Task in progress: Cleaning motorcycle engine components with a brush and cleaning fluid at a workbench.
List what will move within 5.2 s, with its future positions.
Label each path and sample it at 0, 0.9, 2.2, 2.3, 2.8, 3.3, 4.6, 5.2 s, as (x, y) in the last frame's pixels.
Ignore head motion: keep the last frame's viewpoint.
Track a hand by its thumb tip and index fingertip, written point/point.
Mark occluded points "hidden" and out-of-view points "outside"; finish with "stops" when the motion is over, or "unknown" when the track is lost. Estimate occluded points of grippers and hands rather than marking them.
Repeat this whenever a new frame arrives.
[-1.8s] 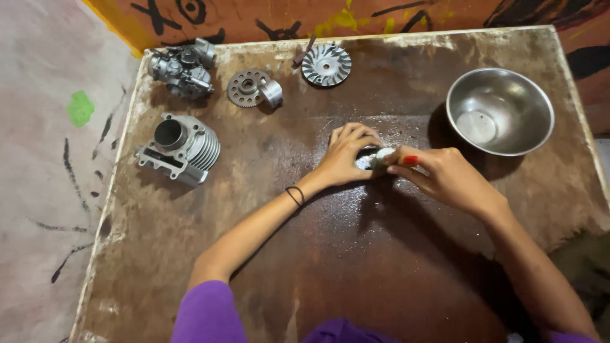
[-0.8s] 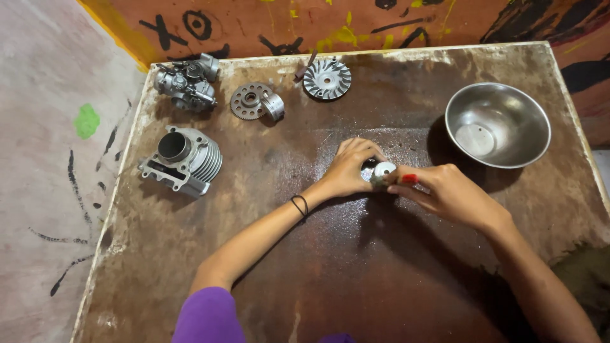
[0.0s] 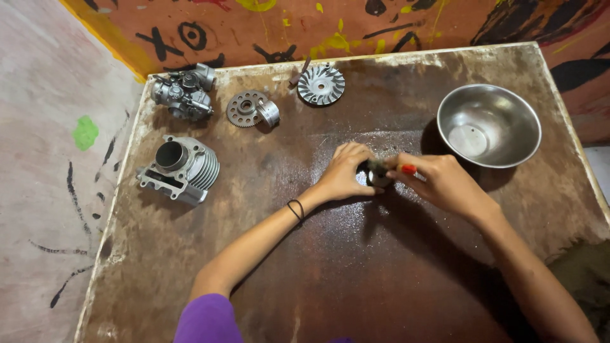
paintbrush with red-tipped handle: (391, 169) (387, 173) (386, 191) (387, 182) (391, 175) (390, 180) (387, 168) (381, 186)
right hand: (396, 178)/(391, 167) (393, 182)/(384, 165) (389, 206)/(383, 193) (390, 197)/(381, 182) (392, 188)/(387, 178) (391, 191)/(390, 182) (388, 178)/(390, 170) (383, 201)/(378, 190)

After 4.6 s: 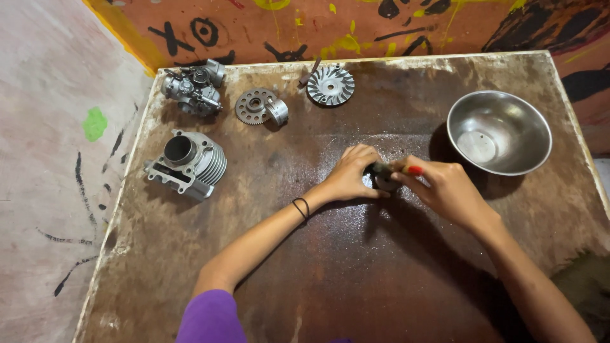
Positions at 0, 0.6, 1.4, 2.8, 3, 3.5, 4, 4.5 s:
paintbrush with red-tipped handle: (396, 170) (390, 187) (397, 178) (402, 179) (408, 169) (404, 176) (403, 182) (405, 169)
right hand: (397, 180)/(400, 172) (391, 203)/(387, 192) (398, 192)/(394, 183) (404, 190)/(397, 180) (407, 179)/(403, 168) (405, 186)/(400, 175) (406, 194)/(399, 182) (404, 180)/(404, 168)

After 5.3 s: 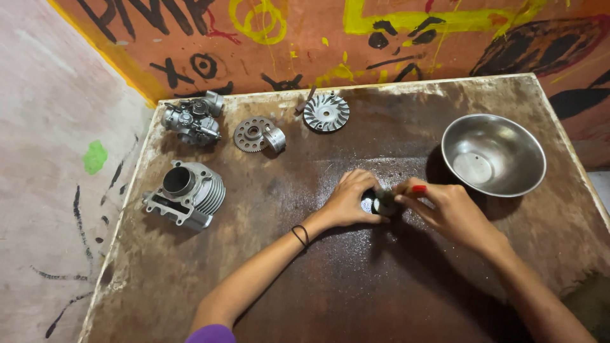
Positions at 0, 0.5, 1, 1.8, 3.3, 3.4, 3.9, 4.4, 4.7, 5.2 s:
paintbrush with red-tipped handle: (400, 193) (395, 193) (394, 197) (392, 201) (396, 197) (394, 193) (394, 192) (396, 195) (390, 207) (390, 207)
right hand: (401, 204)/(397, 192) (395, 205)/(392, 191) (394, 207)/(392, 195) (394, 214)/(394, 204) (396, 207)/(394, 195) (397, 204)/(397, 193) (394, 204)/(394, 192) (392, 207)/(392, 193) (394, 223)/(389, 212) (395, 221)/(387, 204)

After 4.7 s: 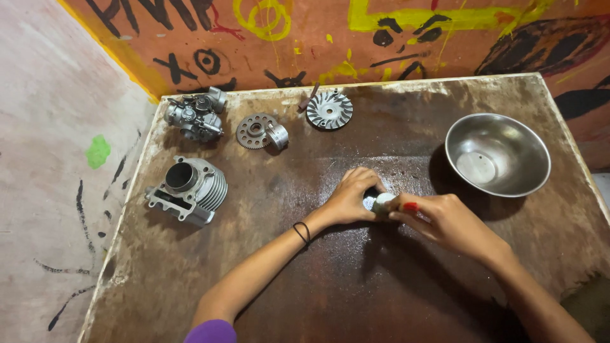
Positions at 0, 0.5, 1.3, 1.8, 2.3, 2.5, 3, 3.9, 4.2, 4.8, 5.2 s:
paintbrush with red-tipped handle: (394, 206) (393, 206) (397, 201) (393, 211) (391, 206) (397, 201) (394, 206) (393, 197) (397, 198) (402, 191) (398, 204)
right hand: (397, 222)/(392, 211) (398, 220)/(390, 202) (398, 217)/(392, 206) (395, 226)/(390, 212) (396, 223)/(383, 202) (398, 217)/(393, 206) (398, 223)/(393, 212) (395, 209)/(392, 194) (397, 211)/(395, 201) (404, 201)/(401, 191) (399, 219)/(395, 210)

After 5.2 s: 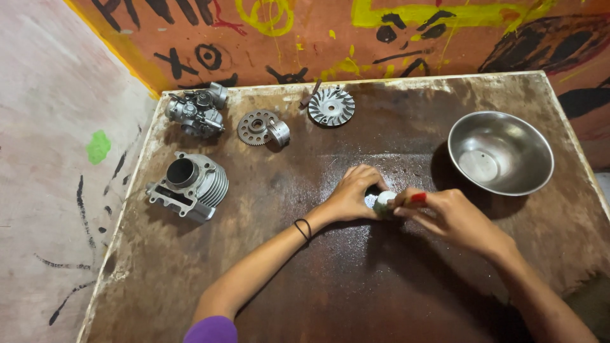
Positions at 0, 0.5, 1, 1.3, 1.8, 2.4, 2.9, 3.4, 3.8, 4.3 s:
paintbrush with red-tipped handle: (400, 202) (399, 203) (398, 208) (402, 190) (405, 189) (399, 197) (399, 197) (404, 189) stops
right hand: (402, 218)/(397, 209) (407, 218)/(397, 207) (401, 224)/(393, 211) (403, 202)/(402, 191) (404, 199)/(401, 187) (403, 211)/(399, 197) (402, 208)/(402, 197) (405, 201)/(405, 191) stops

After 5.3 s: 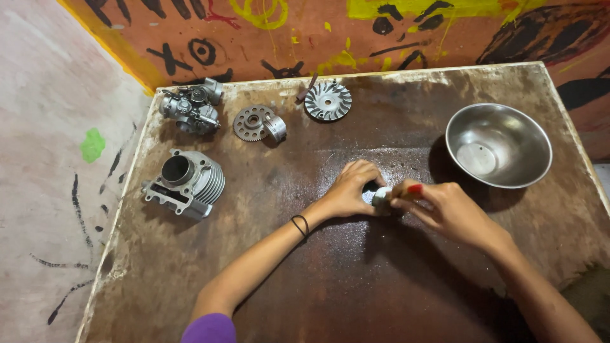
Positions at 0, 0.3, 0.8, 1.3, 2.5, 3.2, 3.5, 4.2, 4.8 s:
paintbrush with red-tipped handle: (396, 195) (394, 197) (395, 193) (393, 195) (400, 191) (398, 193) (400, 194) (406, 184) (424, 178)
left hand: (384, 214)/(380, 188) (386, 215)/(382, 186) (386, 215)/(382, 188) (384, 216)/(380, 188) (386, 217)/(382, 190) (386, 216)/(380, 190) (384, 215)/(382, 189) (387, 217)/(384, 188) (380, 189)/(381, 182)
right hand: (398, 209)/(393, 198) (398, 211)/(399, 203) (397, 208)/(398, 198) (394, 207)/(390, 199) (400, 203)/(398, 192) (400, 207)/(397, 196) (402, 208)/(397, 196) (409, 194)/(405, 184) (422, 185)/(420, 180)

